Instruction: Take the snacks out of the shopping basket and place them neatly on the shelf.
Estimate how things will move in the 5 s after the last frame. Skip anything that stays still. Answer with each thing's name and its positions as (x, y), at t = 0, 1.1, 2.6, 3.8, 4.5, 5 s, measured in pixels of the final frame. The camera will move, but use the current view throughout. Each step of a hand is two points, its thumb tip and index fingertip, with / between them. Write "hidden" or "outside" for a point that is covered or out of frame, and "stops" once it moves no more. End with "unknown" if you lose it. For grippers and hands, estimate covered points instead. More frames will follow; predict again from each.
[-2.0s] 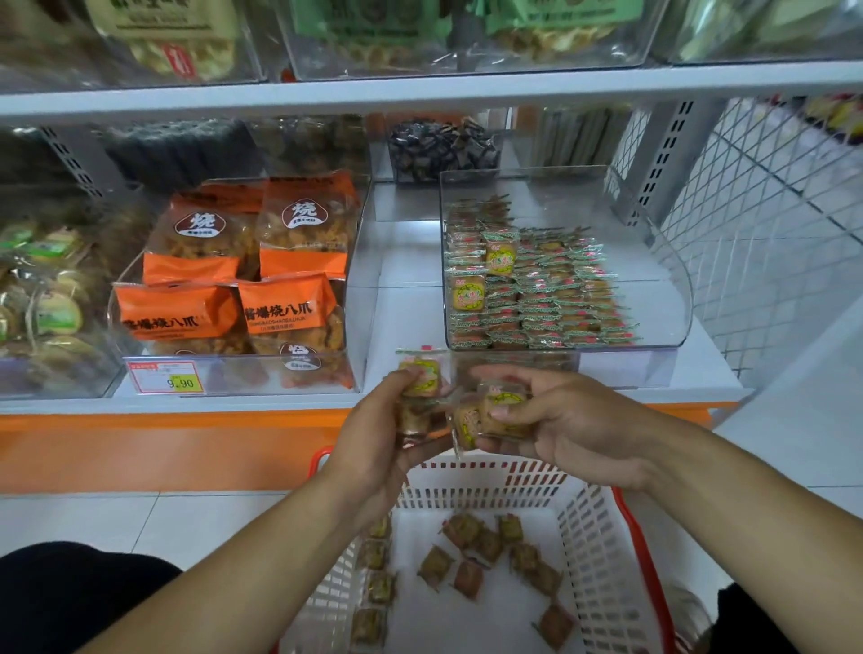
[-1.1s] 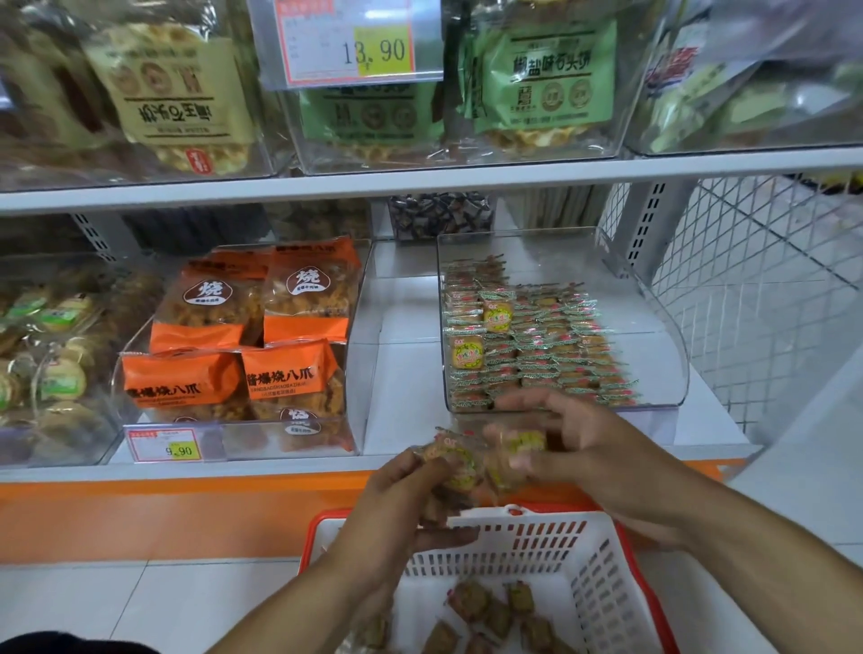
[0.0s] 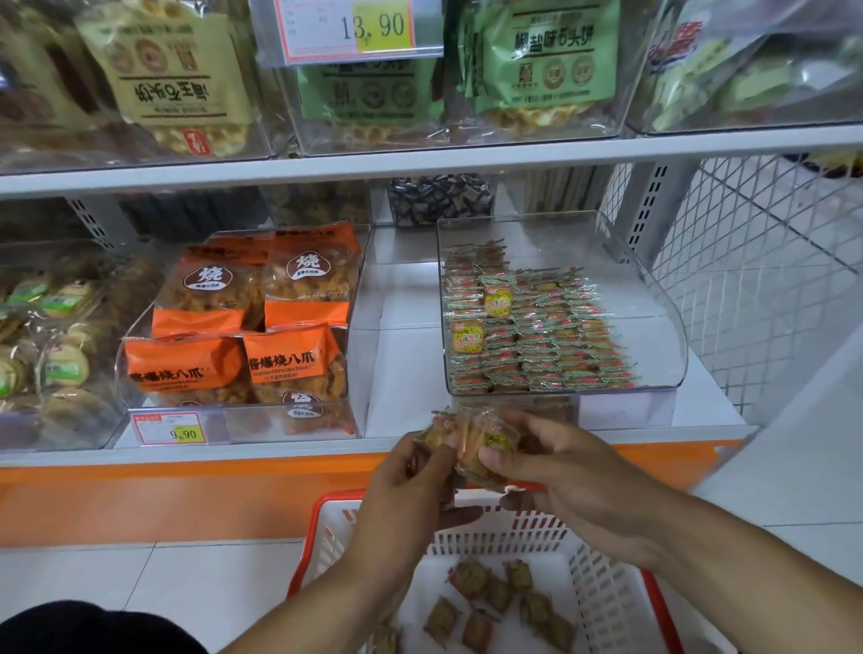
small wrapped snack bunch with yellow labels: (487, 446) (511, 301) (501, 323) stops
small wrapped snack bunch with yellow labels: (440, 445) (466, 363) (458, 367) (459, 401) (456, 398) (432, 392)
left hand: (452, 436)/(466, 450) (456, 361)/(470, 364) (448, 369)/(464, 368) (458, 391)/(422, 331) (423, 359)/(458, 380) (401, 376)/(402, 356)
right hand: (483, 461)/(474, 421) (488, 332)/(499, 284) (520, 319)/(515, 262) (475, 408)/(449, 388) (474, 416)/(439, 368) (472, 415)/(450, 386)

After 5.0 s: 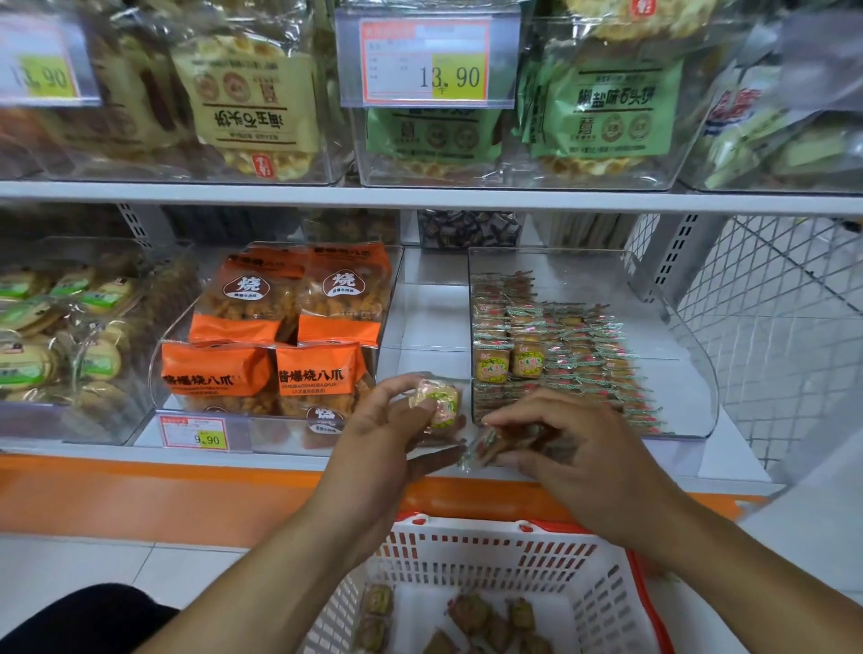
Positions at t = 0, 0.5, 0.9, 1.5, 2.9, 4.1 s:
small wrapped snack bunch with yellow labels: (461, 422) (484, 421) (487, 420) (575, 324) (551, 301) (550, 293)
small wrapped brown snack bunch: (535, 646) (535, 646) (535, 646) hidden hidden outside
left hand: (431, 403)/(432, 382) (469, 421)/(455, 386) (460, 418)/(460, 379) (570, 393)/(576, 334) (560, 374)/(550, 364) outside
right hand: (500, 450)/(482, 419) (514, 440)/(499, 384) (507, 430)/(480, 419) (559, 347)/(580, 311) (551, 308)/(569, 265) outside/(542, 638)

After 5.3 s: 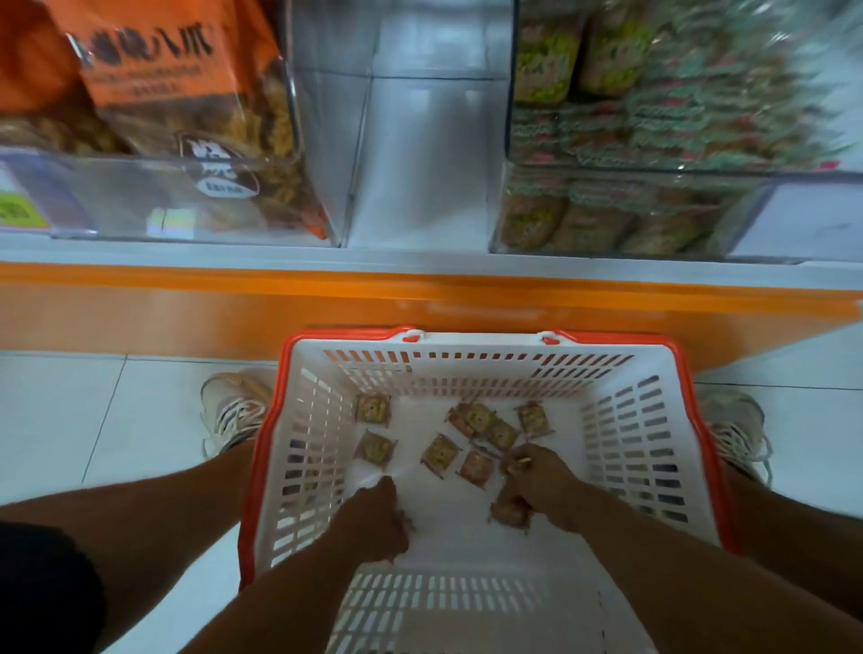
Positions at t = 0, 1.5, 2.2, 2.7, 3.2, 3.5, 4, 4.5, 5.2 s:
small wrapped snack bunch with yellow labels: (396, 523) outside (650, 23) outside outside (609, 9) outside outside outside
left hand: (412, 524)/(400, 508) outside outside outside unknown

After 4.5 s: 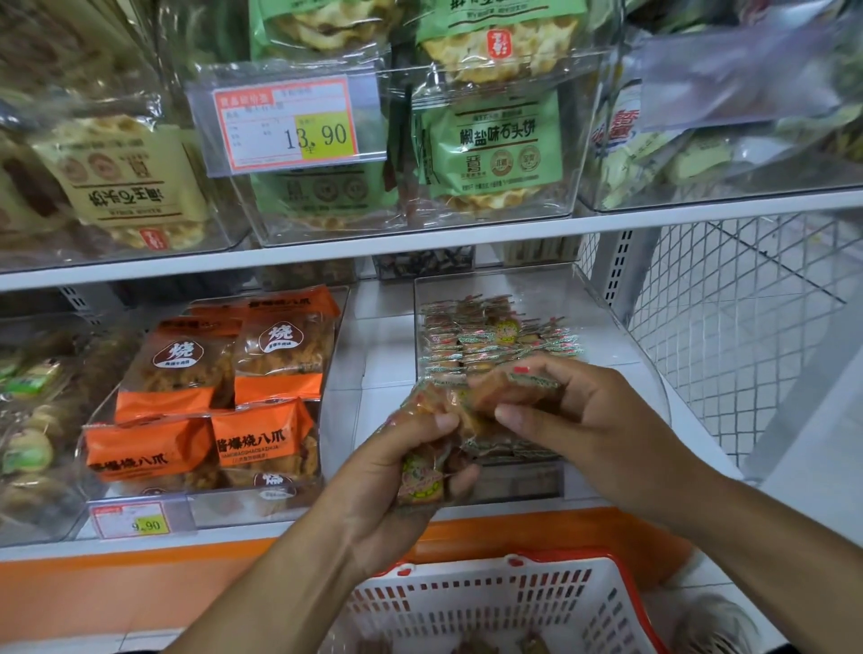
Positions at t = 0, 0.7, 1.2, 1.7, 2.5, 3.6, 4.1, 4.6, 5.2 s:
small wrapped brown snack bunch: (506, 396) (453, 410) (489, 419) (508, 388) (511, 328) (482, 313) stops
small wrapped snack bunch with yellow labels: (425, 452) (404, 458) (416, 469) (434, 437) (457, 423) (403, 497) (414, 491) (398, 475) (412, 477)
small wrapped brown snack packets: hidden hidden hidden hidden hidden (443, 437) (465, 393) (451, 391) (462, 393)
left hand: (478, 443)/(473, 405) (445, 409)/(451, 387) (462, 409)/(481, 408) (454, 380)/(457, 383) (489, 376)/(490, 378) (475, 481)/(488, 455) (441, 392)/(494, 425) (447, 423)/(452, 395) (448, 414)/(466, 394)
right hand: (495, 415)/(482, 388) (478, 423)/(443, 373) (502, 437)/(470, 366) (510, 408)/(486, 359) (521, 339)/(505, 295) (449, 463)/(427, 409) (462, 431)/(463, 383) (465, 421)/(451, 365) (467, 408)/(447, 364)

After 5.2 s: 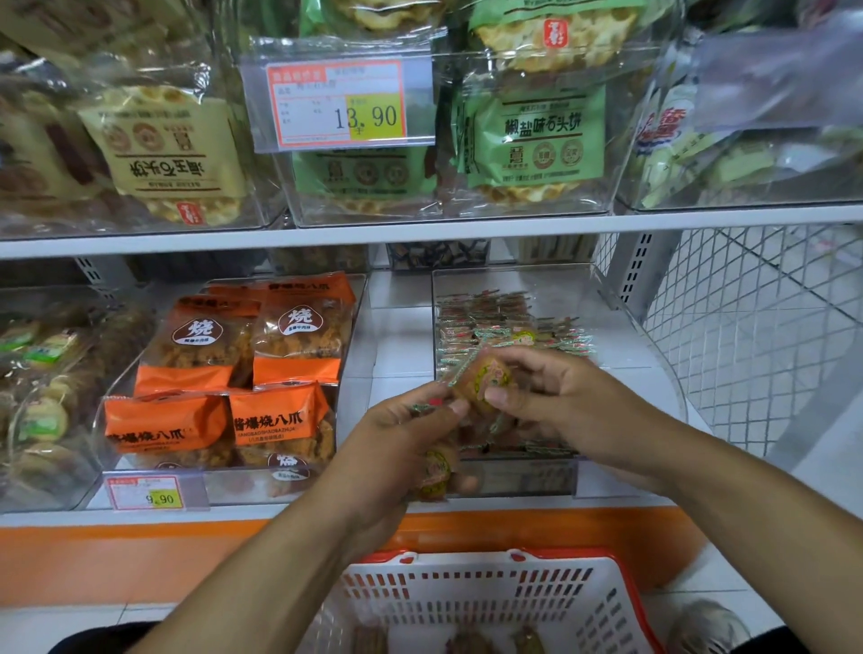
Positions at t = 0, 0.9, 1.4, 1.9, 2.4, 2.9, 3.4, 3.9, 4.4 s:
small wrapped snack bunch with yellow labels: (433, 465) (486, 437) (459, 410) (471, 382) (491, 380) (493, 367) (554, 364) (536, 371) (532, 373)
small wrapped brown snack packets: (485, 386) (528, 349) (525, 350) hidden hidden hidden hidden hidden hidden
left hand: (472, 405)/(490, 387) (517, 379)/(526, 386) (419, 335)/(479, 356) (412, 331)/(485, 357) (480, 366)/(483, 347) (489, 395)/(470, 325) (527, 432)/(522, 357) (547, 446)/(496, 378) (548, 446)/(495, 390)
right hand: (492, 400)/(471, 355) (540, 360)/(528, 321) (518, 305)/(518, 287) (468, 394)/(480, 339) (511, 398)/(508, 366) (536, 376)/(514, 363) (558, 371)/(545, 351) (540, 375)/(536, 333) (542, 384)/(530, 335)

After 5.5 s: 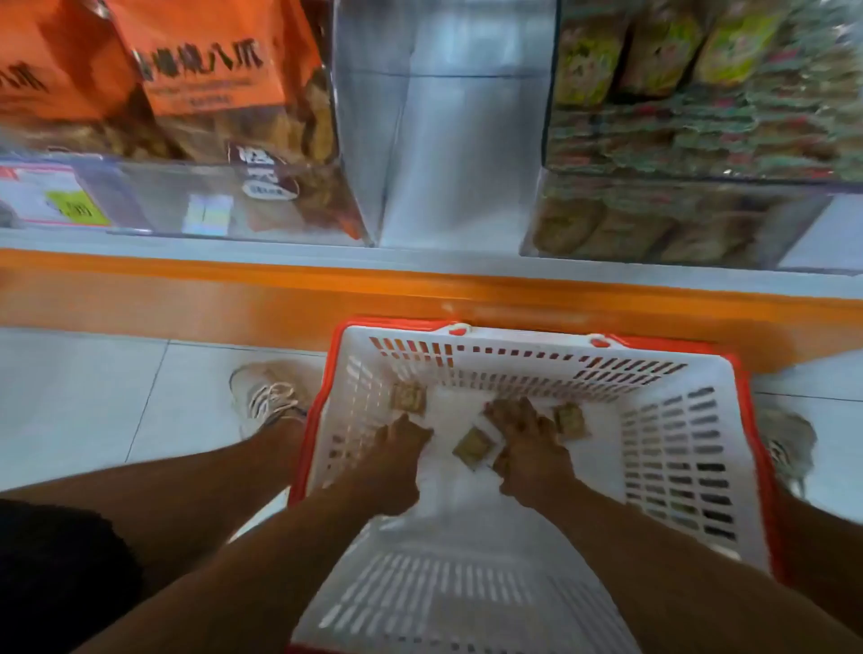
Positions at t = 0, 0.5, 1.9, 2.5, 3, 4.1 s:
handful of small wrapped brown snacks: (496, 430) (469, 452) hidden hidden hidden hidden
left hand: (418, 483)/(426, 427) (447, 482)/(452, 421) (599, 276)/(679, 165) (801, 11)/outside (718, 141)/outside outside
right hand: (498, 487)/(496, 402) (479, 480)/(476, 425) (830, 250)/(734, 156) outside outside/(786, 4) outside

